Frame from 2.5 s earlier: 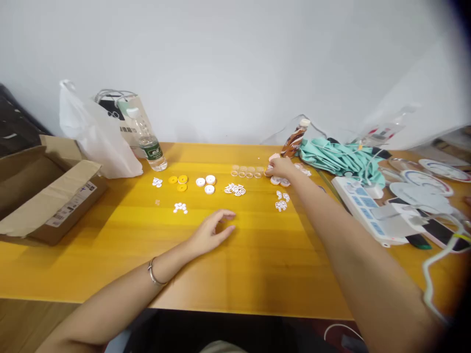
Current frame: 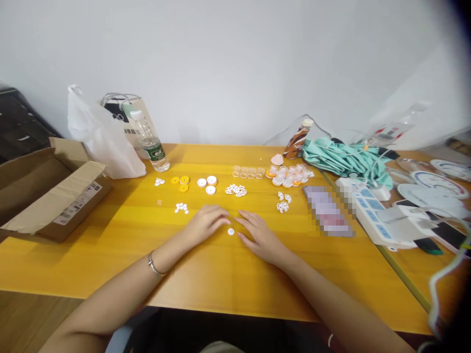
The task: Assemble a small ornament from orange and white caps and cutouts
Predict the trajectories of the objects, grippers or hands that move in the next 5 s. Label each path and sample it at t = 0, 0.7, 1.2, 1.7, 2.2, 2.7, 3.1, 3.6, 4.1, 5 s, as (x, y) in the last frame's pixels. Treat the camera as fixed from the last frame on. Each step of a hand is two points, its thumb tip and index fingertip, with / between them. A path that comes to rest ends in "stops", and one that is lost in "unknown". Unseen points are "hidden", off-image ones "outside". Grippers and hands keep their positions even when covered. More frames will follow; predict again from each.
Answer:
orange cap: (183, 188) (192, 188) (233, 231) (230, 225) (228, 223) (229, 223) stops
left hand: (227, 219)/(228, 217) (190, 191)/(192, 193) (225, 230)/(230, 235) (225, 229)/(226, 231) (175, 189)/(176, 189) (161, 201)/(158, 201) (162, 199)/(159, 199) (226, 219)/(225, 216) (227, 221)/(229, 221) (226, 223)/(229, 221)
right hand: (240, 233)/(234, 220) (240, 234)/(235, 220) (241, 236)/(234, 219) (231, 231)/(228, 221) (229, 227)/(226, 217) stops

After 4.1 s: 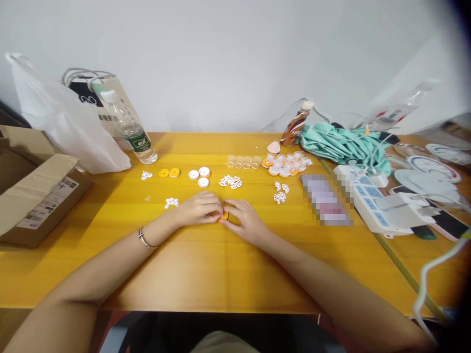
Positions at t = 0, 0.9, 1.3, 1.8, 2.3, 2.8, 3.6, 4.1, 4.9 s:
left hand: (221, 216)/(223, 215) (219, 218)/(223, 215) (219, 217)/(223, 214) (222, 215)/(224, 215) (224, 211)/(223, 214) (222, 215)/(225, 214) (221, 215)/(225, 212) (213, 224)/(224, 217) (211, 223)/(223, 216)

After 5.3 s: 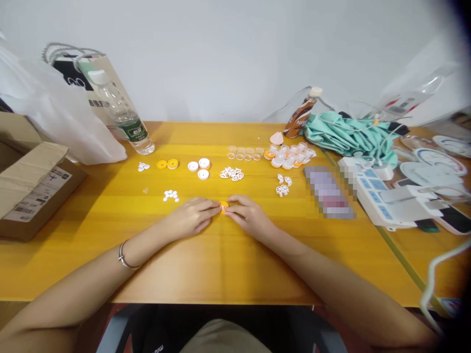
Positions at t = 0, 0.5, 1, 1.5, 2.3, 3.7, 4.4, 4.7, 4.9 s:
left hand: (210, 218)/(223, 210) (180, 193)/(185, 191) (168, 201)/(164, 196) unknown
right hand: (227, 212)/(223, 213) (227, 212)/(225, 207) stops

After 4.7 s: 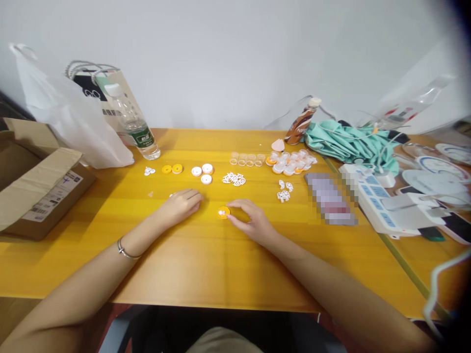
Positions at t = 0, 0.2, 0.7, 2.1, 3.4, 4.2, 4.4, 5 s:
tiny white plastic piece: hidden (215, 206) (229, 209) (226, 213) hidden hidden hidden hidden
left hand: (199, 202)/(202, 202) (211, 209)/(215, 206) (223, 219)/(222, 206) (225, 219)/(225, 207) (225, 214)/(225, 212) stops

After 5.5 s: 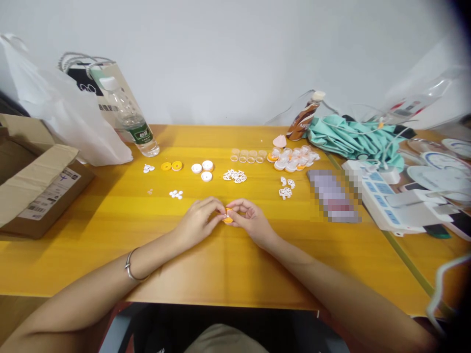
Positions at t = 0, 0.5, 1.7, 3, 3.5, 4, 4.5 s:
orange cap: (229, 218) (229, 215) (227, 208) (232, 209) stops
white cap: (207, 176) (207, 176) (207, 176) (213, 196) (219, 206) (222, 207) (226, 212)
left hand: (223, 216)/(226, 215) (224, 215)/(227, 215) (222, 209)/(222, 208) (211, 198)/(210, 197) (217, 205)/(222, 197) (220, 214)/(223, 199) (225, 220)/(227, 204)
right hand: (227, 212)/(228, 208) (228, 211)/(229, 208) (228, 216)/(227, 202) (234, 216)/(233, 201) (232, 219)/(233, 203) stops

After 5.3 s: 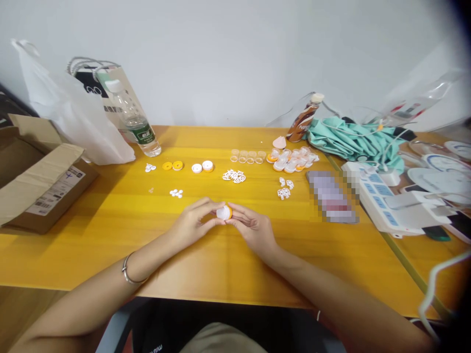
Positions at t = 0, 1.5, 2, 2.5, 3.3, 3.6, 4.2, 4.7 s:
white cap: (223, 213) (224, 211) (224, 211) (224, 212) (226, 211) (228, 210) (224, 216) (213, 204)
left hand: (222, 221)/(227, 207) (222, 221)/(229, 205) (222, 222)/(226, 205) (221, 221)/(227, 208) (217, 209)/(227, 207) (217, 206)/(228, 206) (221, 224)/(230, 207) (211, 213)/(217, 197)
right hand: (228, 220)/(226, 204) (234, 209)/(232, 211) (233, 211)/(230, 212) (232, 212)/(229, 212) (231, 207)/(226, 211) (234, 206)/(227, 208) (231, 211)/(228, 210) (238, 206)/(232, 204)

